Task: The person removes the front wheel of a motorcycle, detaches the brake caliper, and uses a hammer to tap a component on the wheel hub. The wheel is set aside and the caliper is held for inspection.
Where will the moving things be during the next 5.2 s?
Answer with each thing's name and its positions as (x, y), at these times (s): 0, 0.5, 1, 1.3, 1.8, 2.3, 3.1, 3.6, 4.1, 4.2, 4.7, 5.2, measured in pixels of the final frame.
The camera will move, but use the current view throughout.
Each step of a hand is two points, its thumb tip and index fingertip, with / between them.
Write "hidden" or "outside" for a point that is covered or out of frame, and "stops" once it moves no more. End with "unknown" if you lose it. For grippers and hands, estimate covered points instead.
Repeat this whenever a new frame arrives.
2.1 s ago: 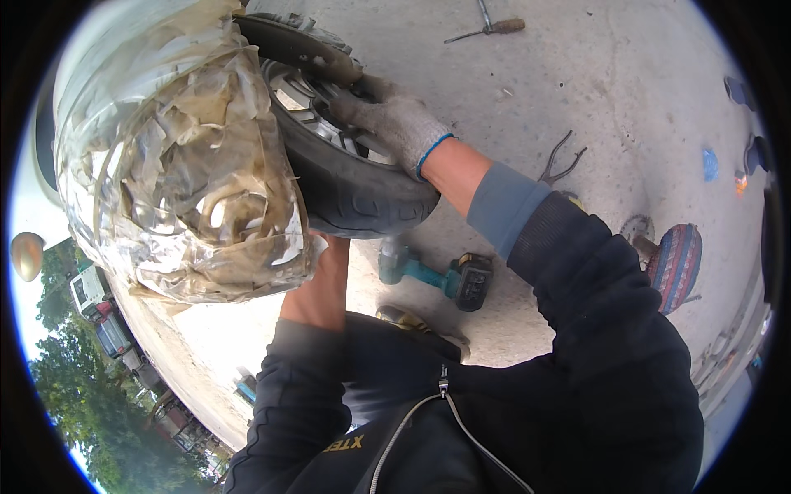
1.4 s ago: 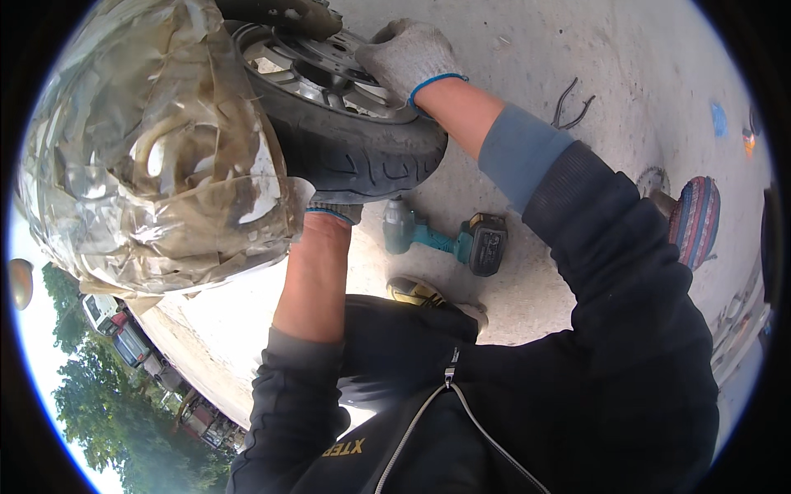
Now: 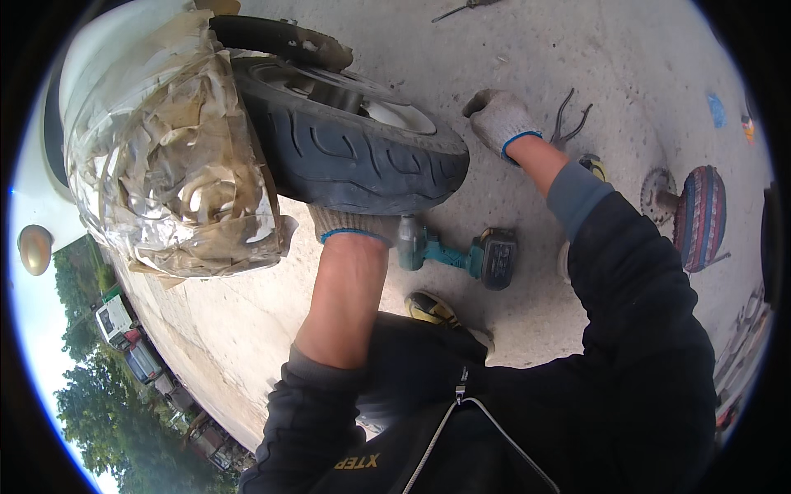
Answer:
motorcycle front wheel with brake disc: (350, 136) (339, 128) (331, 132) (308, 133) (327, 126) (324, 130) (302, 130) (281, 123) (324, 127) (319, 123) (297, 122) (272, 108)
left hand: (315, 148)/(347, 117) (317, 144)/(348, 114) (327, 137)/(358, 115) (282, 138)/(313, 112) (233, 142)/(253, 114) (237, 150)/(255, 124) (243, 151)/(255, 128) (252, 157)/(262, 133) (262, 170)/(269, 146) (264, 171)/(270, 146) (273, 178)/(276, 154) (282, 181)/(282, 156)
right hand: (475, 115)/(470, 110) (387, 186)/(385, 85) (378, 207)/(361, 113) (372, 206)/(349, 126) (406, 182)/(368, 96) (395, 170)/(373, 78) (374, 149)/(358, 81) (340, 152)/(334, 84) (391, 172)/(369, 65) (392, 158)/(358, 56) (346, 157)/(331, 69) (315, 134)/(304, 64)

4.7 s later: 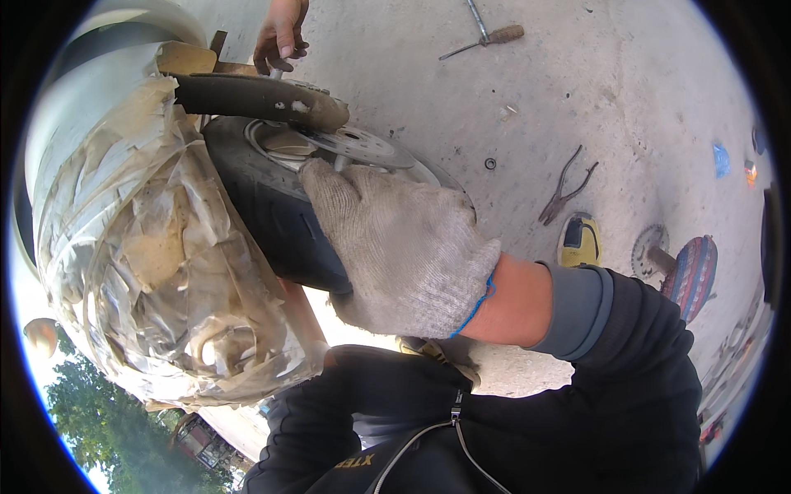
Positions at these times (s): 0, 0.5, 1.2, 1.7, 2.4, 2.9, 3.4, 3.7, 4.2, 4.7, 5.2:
motorcycle front wheel with brake disc: (290, 198) (263, 183) (291, 185) (305, 203) (364, 202) (372, 216) (379, 223) (383, 219) (390, 220) (440, 208) (342, 182)
wooden-handled screwdriver: (488, 40) (488, 40) (488, 40) (488, 40) (488, 41) (482, 60) (290, 158) (265, 143) hidden hidden hidden
left hand: (268, 245)/(269, 208) (278, 250)/(275, 212) (288, 255)/(280, 215) (297, 269)/(285, 227) (345, 299)/(326, 246) (327, 263)/(325, 200) (326, 246)/(321, 190) (339, 246)/(320, 196) (325, 240)/(328, 192) (408, 192)/(353, 155) (424, 170)/(336, 117)
right hand: (346, 266)/(327, 165) (314, 249)/(297, 162) (340, 266)/(324, 174) (362, 266)/(336, 171) (517, 42)/(511, 34) (537, 82)/(517, 42) (356, 172)/(310, 140) (336, 145)/(302, 132) (341, 146)/(335, 133) (343, 115)/(367, 119) (351, 7)/(376, 21)

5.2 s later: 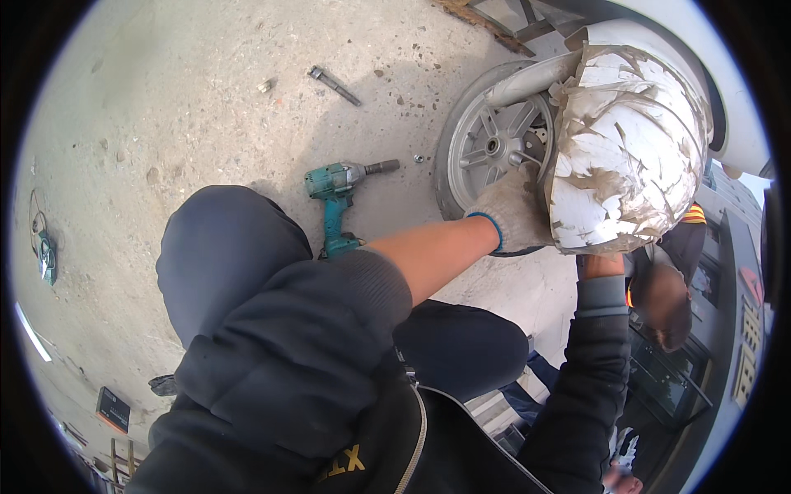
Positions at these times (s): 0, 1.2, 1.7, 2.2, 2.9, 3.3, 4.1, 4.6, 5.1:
motorcycle front wheel with brake disc: (497, 148) (493, 146) (493, 145) (472, 228) (503, 182) (518, 206) (492, 149) (471, 105) (444, 78)
wooden-handled screwdriver: hidden hidden hidden hidden (478, 186) (498, 174) (522, 181) (521, 187) (528, 184)
left hand: (558, 238)/(563, 186) (561, 237)/(537, 187) (559, 239)/(536, 187) (483, 200)/(503, 179) (499, 194)/(486, 163) (541, 186)/(531, 165) (507, 145)/(486, 115) (485, 130)/(448, 75) (451, 104)/(406, 47)
right hand: (584, 181)/(570, 182) (595, 208)/(581, 214) (591, 200)/(576, 208) (533, 167)/(518, 175) (465, 165)/(450, 171) (482, 161)/(465, 172) (491, 153)/(472, 147) (478, 156)/(470, 150) (485, 153)/(471, 150)

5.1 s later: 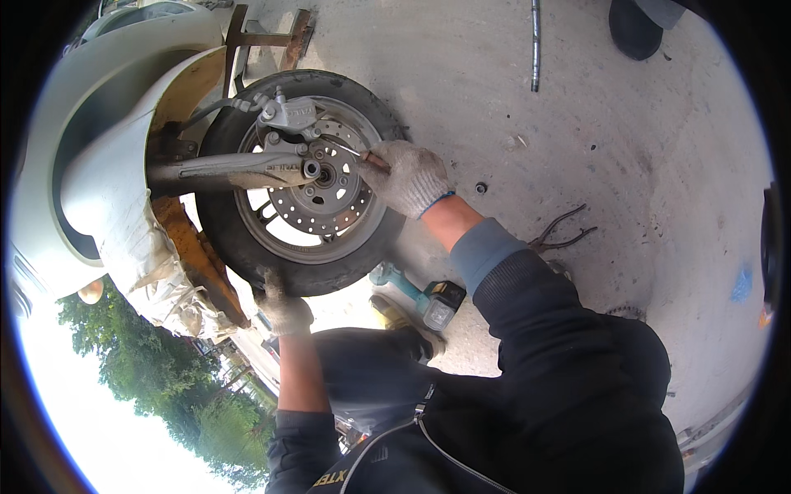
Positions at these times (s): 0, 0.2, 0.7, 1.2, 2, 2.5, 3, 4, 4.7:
motorcycle front wheel with brake disc: (303, 183) (304, 182) (306, 184) (308, 182) (314, 181) (313, 182) (312, 183) (312, 182) (330, 184)
wooden-handled screwdriver: (365, 156) (375, 154) (369, 162) (370, 161) (368, 169) (371, 162) (363, 172) (374, 160) hidden
left hand: (267, 268)/(259, 257) (267, 273)/(261, 258) (276, 281)/(267, 265) (282, 278)/(267, 262) (289, 275)/(273, 256) (292, 275)/(273, 255) (289, 272)/(274, 253) (297, 259)/(268, 243) (269, 242)/(278, 197)
right hand: (360, 169)/(373, 165) (372, 166)/(382, 158) (361, 174)/(378, 168) (362, 168)/(380, 163) (355, 177)/(378, 182) (360, 172)/(382, 178) (350, 178)/(377, 182) (358, 173)/(390, 184) (373, 201)/(400, 160)

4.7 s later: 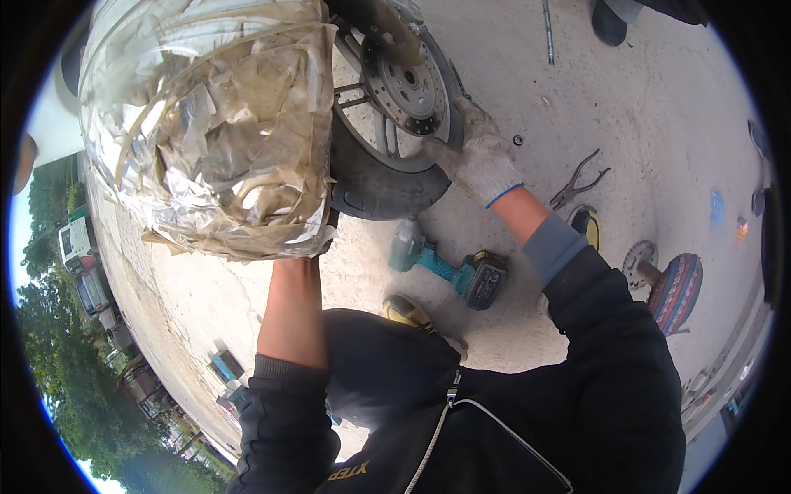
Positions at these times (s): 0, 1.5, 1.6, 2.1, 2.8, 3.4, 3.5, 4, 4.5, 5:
motorcycle front wheel with brake disc: (389, 111) (361, 110) (368, 108) (361, 104) (353, 109) (338, 102) (336, 101) (354, 110) (364, 122) (351, 126)
left hand: (296, 178)/(306, 134) (281, 117)/(315, 90) (289, 122)/(316, 92) (285, 146)/(318, 108) (299, 104)/(319, 89) (302, 115)/(319, 100) (301, 115)/(318, 101) (296, 125)/(312, 111) (293, 134)/(306, 120) (319, 167)/(321, 159)
right hand: (429, 140)/(458, 100) (410, 188)/(436, 86) (416, 191)/(437, 88) (397, 188)/(421, 79) (439, 174)/(455, 93) (405, 130)/(416, 74) (393, 145)/(408, 74) (411, 174)/(426, 88) (356, 214)/(377, 130) (445, 202)/(434, 160)

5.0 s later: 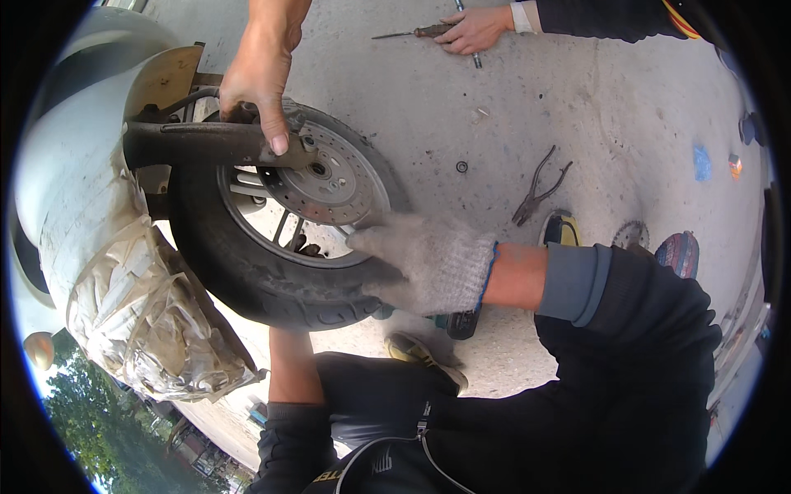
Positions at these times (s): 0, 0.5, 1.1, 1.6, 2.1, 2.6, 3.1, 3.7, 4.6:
motorcycle front wheel with brake disc: (290, 210) (287, 202) (293, 215) (288, 217) (289, 223) (284, 212) (292, 205) (367, 206) (367, 206)
teal cordless impact wrench: (447, 321) (447, 321) (447, 321) (447, 321) (447, 321) (447, 321) (447, 321) (447, 321) (404, 298)
short metal impact socket: hidden hidden hidden hidden hidden hidden hidden (328, 303) (345, 273)
left hand: (281, 246)/(284, 230) (318, 275)/(307, 264) (285, 298)/(254, 290) (282, 333)/(263, 316) (325, 327)/(286, 317) (274, 318)/(252, 304) (275, 286)/(249, 285) (415, 343)/(376, 305) (348, 289)/(347, 277)
right hand: (378, 283)/(363, 238) (509, 218)/(508, 206) (481, 190)/(477, 179) (455, 169)/(436, 146) (453, 169)/(435, 147) (458, 169)/(436, 146) (472, 158)/(455, 139) (425, 361)/(402, 348) (405, 304)/(400, 278)

